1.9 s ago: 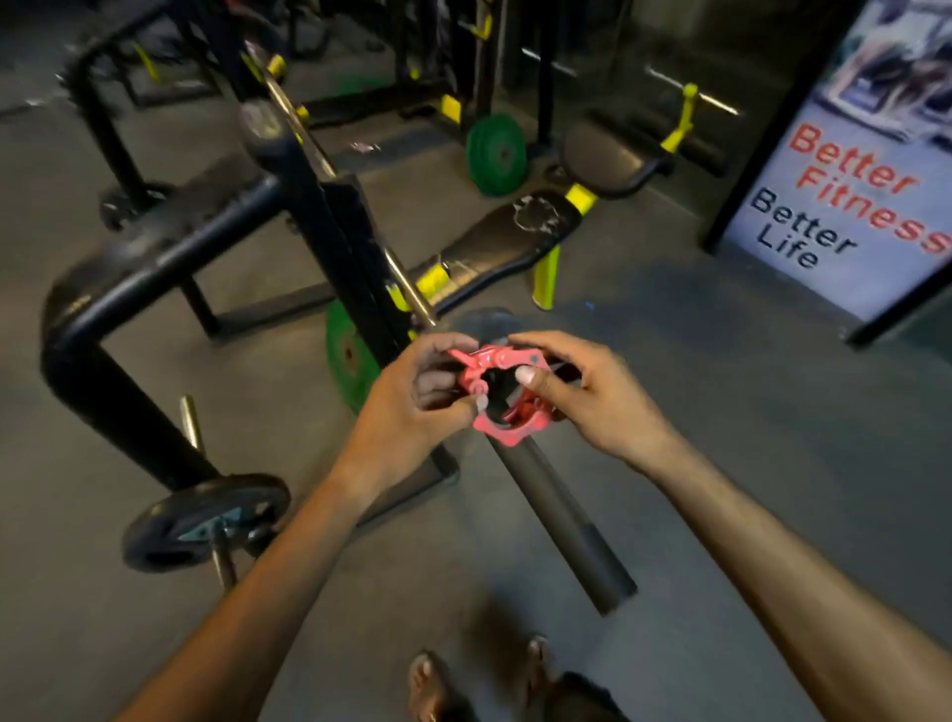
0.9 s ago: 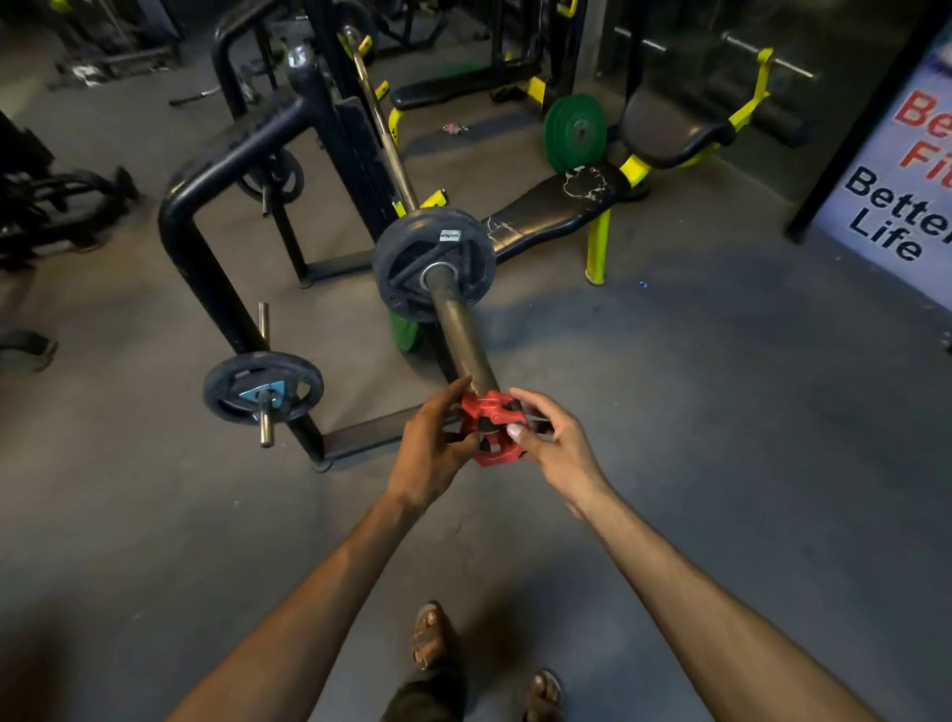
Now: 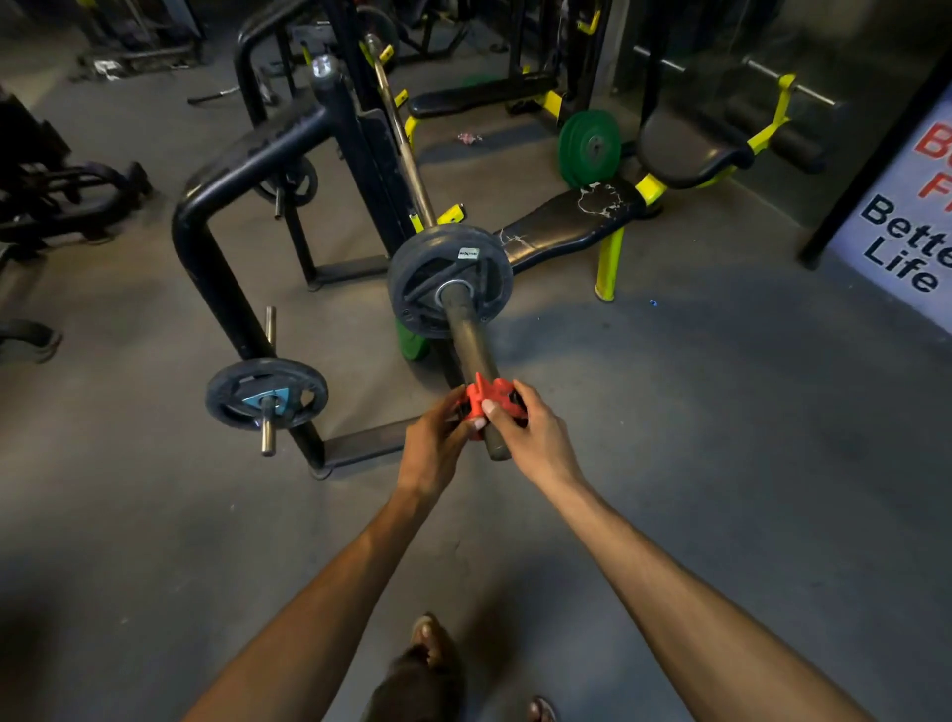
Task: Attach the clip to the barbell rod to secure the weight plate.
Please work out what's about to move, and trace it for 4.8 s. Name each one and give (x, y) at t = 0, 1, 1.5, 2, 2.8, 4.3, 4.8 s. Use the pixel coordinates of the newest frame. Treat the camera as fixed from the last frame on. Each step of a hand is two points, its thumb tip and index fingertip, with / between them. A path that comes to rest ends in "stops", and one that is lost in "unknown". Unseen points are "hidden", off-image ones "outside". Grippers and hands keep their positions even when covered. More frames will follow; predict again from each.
red barbell collar clip: (492, 402) (461, 296) (462, 296) (455, 292) (456, 290) hidden hidden
left hand: (483, 419)/(471, 390) (436, 291)/(441, 291) (453, 292)/(453, 299) (452, 302)/(451, 298) (446, 304)/(445, 303) (4, 292)/(15, 300) (12, 211)/(23, 221)
right hand: (486, 402)/(502, 380) (483, 278)/(466, 305) (499, 321)/(491, 323) (454, 282)/(467, 294) (449, 289)/(467, 302) (37, 278)/(47, 285) (57, 212)/(63, 218)

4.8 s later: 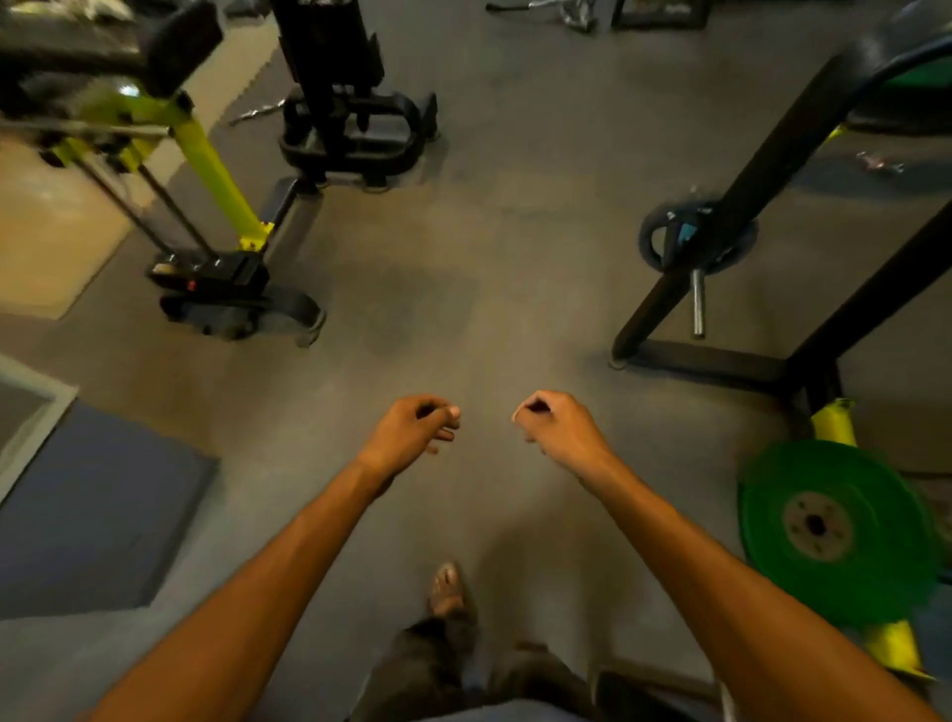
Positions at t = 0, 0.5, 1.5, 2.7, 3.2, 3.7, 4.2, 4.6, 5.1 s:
left hand: (455, 410)/(457, 416) (548, 167)/(545, 173) outside outside outside outside outside outside outside
right hand: (517, 416)/(518, 424) (574, 169)/(577, 175) outside outside outside outside outside outside outside

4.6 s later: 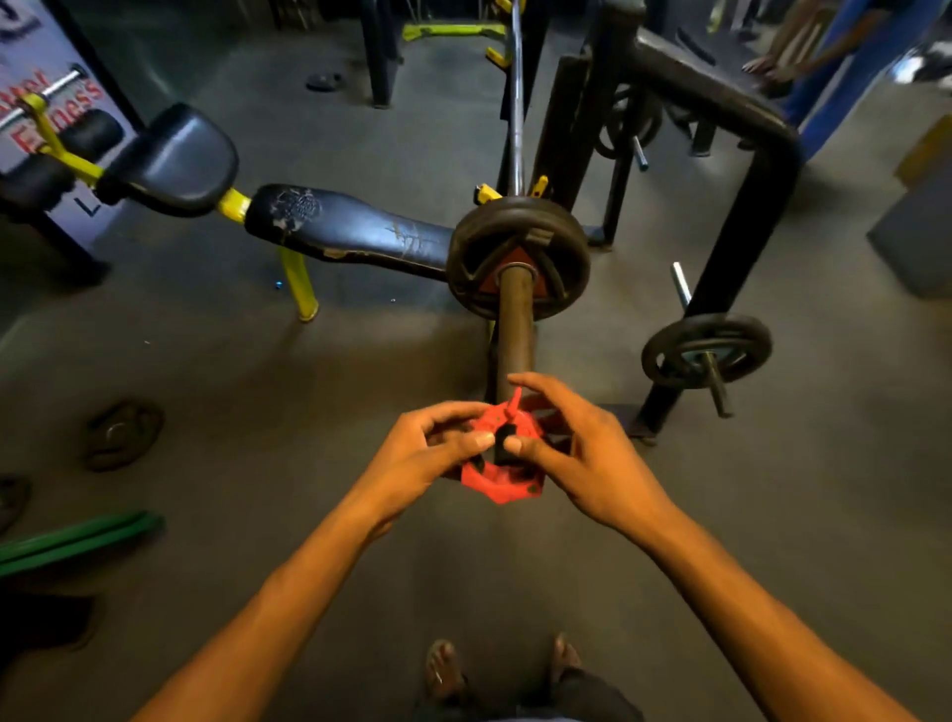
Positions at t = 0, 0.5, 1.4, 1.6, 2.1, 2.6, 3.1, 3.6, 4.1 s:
red barbell collar clip: (504, 453) (516, 470) (519, 321) (520, 288) (520, 270) (508, 269) (512, 278) stops
left hand: (487, 438)/(491, 409) (507, 488)/(501, 437) (516, 330)/(517, 343) (516, 297)/(518, 315) (513, 278)/(516, 295) (504, 253)/(513, 279) (497, 274)/(500, 286) (493, 281)/(495, 291) (483, 294)/(484, 300)
right hand: (510, 441)/(509, 378) (533, 489)/(528, 421) (528, 331)/(530, 333) (531, 302)/(526, 313) (530, 284)/(532, 259) (513, 288)/(500, 251) (522, 288)/(534, 271) (518, 292)/(537, 272) (535, 311)/(544, 285)

